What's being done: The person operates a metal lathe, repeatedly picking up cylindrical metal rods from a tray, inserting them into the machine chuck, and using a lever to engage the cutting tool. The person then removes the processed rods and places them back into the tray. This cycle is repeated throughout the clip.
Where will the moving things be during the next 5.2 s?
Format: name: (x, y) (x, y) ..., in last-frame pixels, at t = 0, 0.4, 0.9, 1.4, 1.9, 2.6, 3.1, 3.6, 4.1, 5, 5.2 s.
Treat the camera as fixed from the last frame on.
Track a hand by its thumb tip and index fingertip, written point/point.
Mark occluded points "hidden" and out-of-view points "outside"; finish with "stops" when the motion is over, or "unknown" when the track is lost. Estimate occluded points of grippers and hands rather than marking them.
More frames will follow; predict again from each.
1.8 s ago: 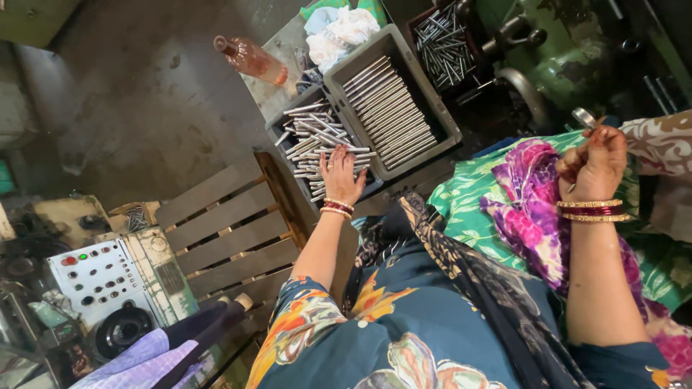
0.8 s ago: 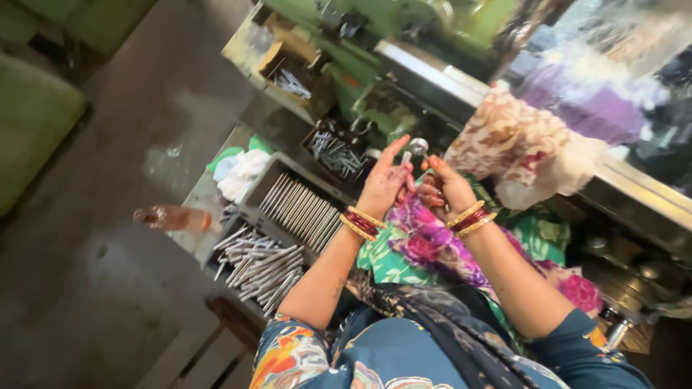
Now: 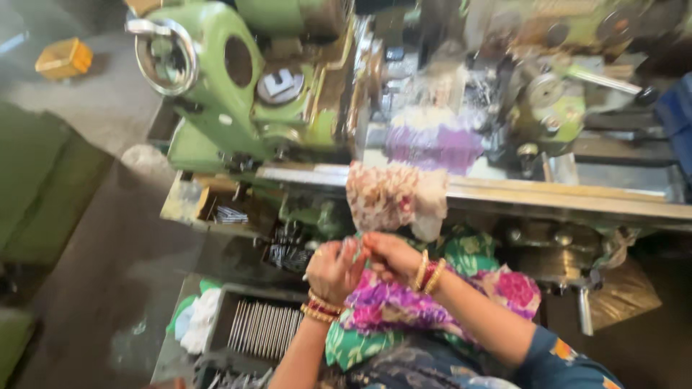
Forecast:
small steel ring clamp: (359, 242) (342, 250) (321, 259) (312, 275) (318, 279) (399, 209) (415, 106) (423, 60) (427, 53) (435, 46) (433, 47)
steel rod: (324, 268) (353, 277) (320, 263) (312, 278) (319, 281) (403, 211) (427, 134) (439, 93) (446, 69) (452, 61) (449, 62)
metal lever with black knob: (605, 82) (605, 82) (605, 82) (605, 82) (605, 82) (605, 82) (609, 65) (594, 61) stops
left hand: (367, 251)/(353, 237) (406, 297)/(389, 299) (335, 244)/(319, 260) (320, 257)/(309, 274) (328, 261)/(314, 277) (425, 195)/(391, 205) (443, 50)/(445, 52) (434, 52)/(434, 56) (436, 48)/(438, 51) (444, 43)/(445, 49) (441, 42)/(446, 49)
right hand: (366, 238)/(370, 252) (392, 301)/(400, 321) (439, 255)/(437, 259) (425, 258)/(423, 261) (422, 258)/(419, 260) (460, 273)/(457, 268) (653, 65)/(659, 55) (631, 75)/(630, 63) (633, 67)/(628, 66) (638, 61)/(633, 61) (633, 73)/(633, 65)

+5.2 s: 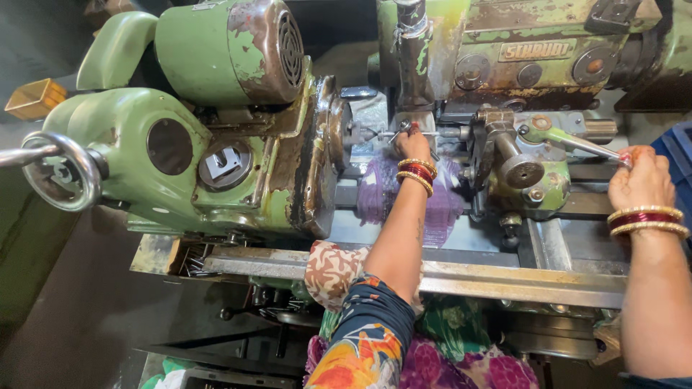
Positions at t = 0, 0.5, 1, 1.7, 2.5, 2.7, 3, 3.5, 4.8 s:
small steel ring clamp: (405, 128) (390, 128) (385, 135) (379, 138) (375, 181) (375, 181) (375, 181) hidden hidden
small steel ring clamp: (382, 135) hidden hidden hidden (353, 209) (244, 271) (196, 369) outside (285, 363)
steel rod: (422, 147) (415, 134) (411, 140) (409, 139) (415, 182) (415, 182) (415, 182) hidden hidden
steel rod: (412, 134) (413, 144) (414, 153) (405, 151) (348, 206) (240, 270) (190, 371) (213, 387) hidden
metal lever with black knob: (586, 146) (578, 150) (591, 145) (583, 151) (588, 186) (588, 186) (588, 186) (588, 186) hidden
cloth-wrapped machine lever: hidden hidden hidden hidden (634, 376) (626, 376) outside hidden hidden
left hand: (413, 123)/(420, 128) (399, 123)/(401, 128) (392, 126)/(397, 129) (385, 132)/(388, 131) (368, 224)/(344, 204) (253, 296)/(230, 286) (198, 381)/(186, 379) outside outside
right hand: (628, 170)/(627, 161) (615, 176)/(622, 179) (636, 158)/(637, 161) (628, 174)/(632, 157) (617, 361)/(633, 352) (635, 382)/(647, 374) (615, 387)/(630, 380) outside (285, 373)/(285, 380)

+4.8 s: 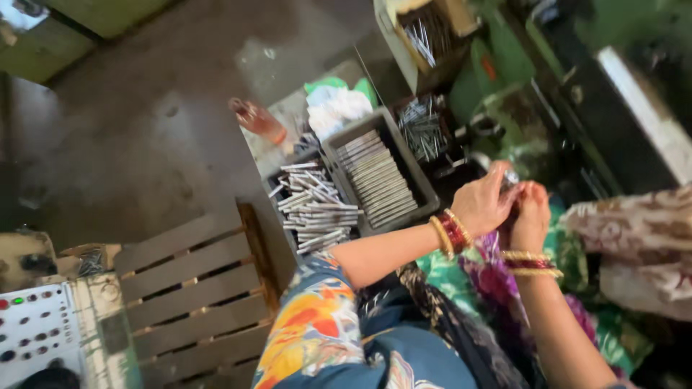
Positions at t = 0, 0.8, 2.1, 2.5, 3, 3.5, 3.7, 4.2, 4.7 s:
small steel ring clamp: (509, 179) (556, 188) (555, 184) (547, 190) (536, 197) (530, 175) (540, 174) (551, 202) (635, 312)
steel rod: hidden hidden hidden hidden (284, 158) (426, 131) (518, 179) (516, 232) (637, 290)
left hand: (517, 190)/(507, 165) (393, 189)/(402, 186) (316, 156)/(316, 151) (313, 162)/(310, 161) (297, 158)/(298, 153) (430, 147)/(430, 141) (520, 183)/(528, 156) (554, 210)/(561, 198) (689, 351)/(690, 332)
right hand: (527, 190)/(518, 194) (572, 200)/(560, 204) (568, 197)/(557, 204) (561, 201)/(551, 206) (550, 206)/(538, 217) (544, 189)/(532, 200) (550, 187)/(535, 194) (576, 223)/(577, 220) (609, 302)/(596, 313)

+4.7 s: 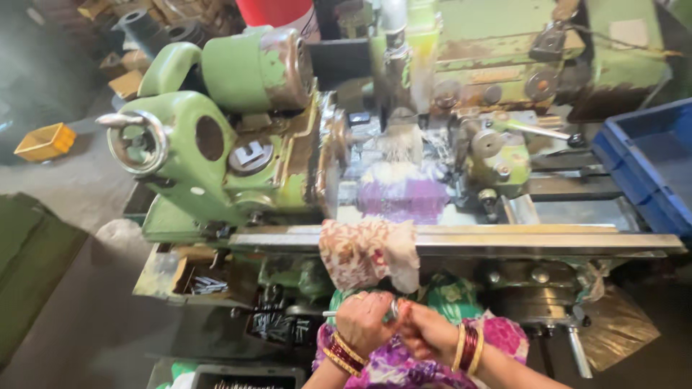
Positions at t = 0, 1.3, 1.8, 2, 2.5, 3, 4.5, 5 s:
small steel ring clamp: (394, 309) (397, 214) (396, 168) (395, 155) (394, 130) (398, 121) stops
steel rod: (351, 313) (399, 210) (416, 157) (421, 143) (418, 137) (419, 129) stops
metal lever with black knob: (540, 132) (540, 132) (540, 132) (555, 104) (541, 105) stops
left hand: (403, 307)/(389, 301) (389, 214)/(390, 210) (407, 113)/(405, 110) (410, 111)/(410, 118) (402, 125)/(407, 129) (406, 115)/(408, 121) stops
right hand: (402, 310)/(406, 323) (418, 301)/(416, 303) (558, 168)/(554, 166) (601, 98)/(599, 91) (574, 120)/(574, 106) (574, 116)/(573, 105) (572, 114)/(569, 112) (574, 116)/(570, 114)

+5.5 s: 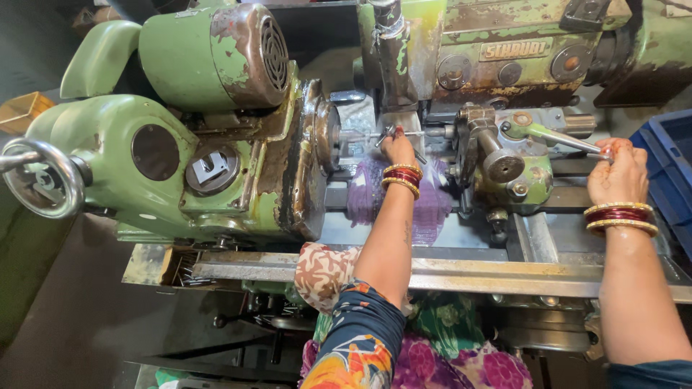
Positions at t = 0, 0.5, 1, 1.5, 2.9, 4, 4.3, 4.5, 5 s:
small steel ring clamp: hidden hidden hidden hidden (349, 224) outside outside outside outside
small steel ring clamp: (391, 132) (368, 133) (372, 133) (372, 135) (371, 158) (371, 158) (371, 158) hidden hidden
steel rod: (400, 134) (395, 146) (398, 151) (399, 150) (341, 227) outside outside outside outside
steel rod: (411, 152) (396, 137) (399, 138) (400, 134) (401, 156) (401, 156) (401, 156) hidden hidden
metal lever with black knob: (564, 139) (549, 150) (570, 135) (558, 145) (577, 182) stops
cloth-wrapped machine lever: hidden hidden hidden hidden (632, 357) outside stops
left hand: (398, 128)/(401, 130) (377, 124)/(380, 127) (378, 127)/(384, 127) (376, 126)/(381, 127) (359, 232)/(335, 213) outside/(205, 387) outside outside outside
right hand: (607, 161)/(603, 155) (582, 171)/(586, 164) (611, 152)/(612, 146) (590, 166)/(595, 162) (613, 328)/(616, 318) (492, 386)/(507, 368) outside/(339, 384) (289, 376)/(290, 377) (284, 376)/(284, 385)

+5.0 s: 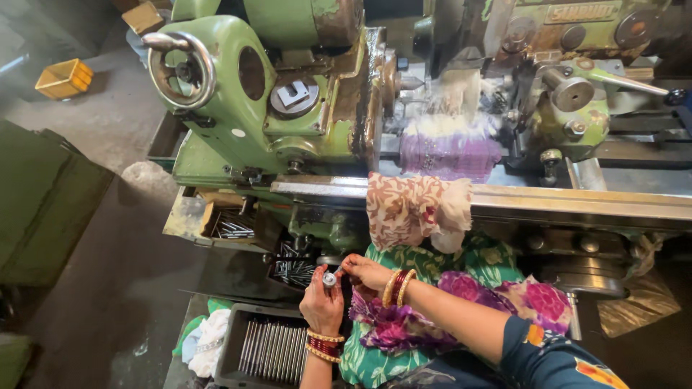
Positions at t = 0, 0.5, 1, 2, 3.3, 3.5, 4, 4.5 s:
small steel ring clamp: (330, 279) (341, 287) (362, 239) hidden hidden (365, 248) stops
steel rod: (328, 281) (316, 299) (338, 281) hidden hidden hidden hidden hidden
steel rod: hidden hidden hidden hidden hidden hidden (286, 357) (244, 350)
left hand: (338, 274)/(324, 264) (345, 289)/(334, 270) (346, 284)/(332, 276) (251, 377)/(245, 383) (266, 352)/(253, 359) (302, 351)/(286, 341) (292, 352)/(292, 350) (252, 341)/(247, 338)
right hand: (344, 264)/(345, 272) (358, 282)/(351, 285) (377, 239)/(380, 244) (377, 247)/(379, 249) stops

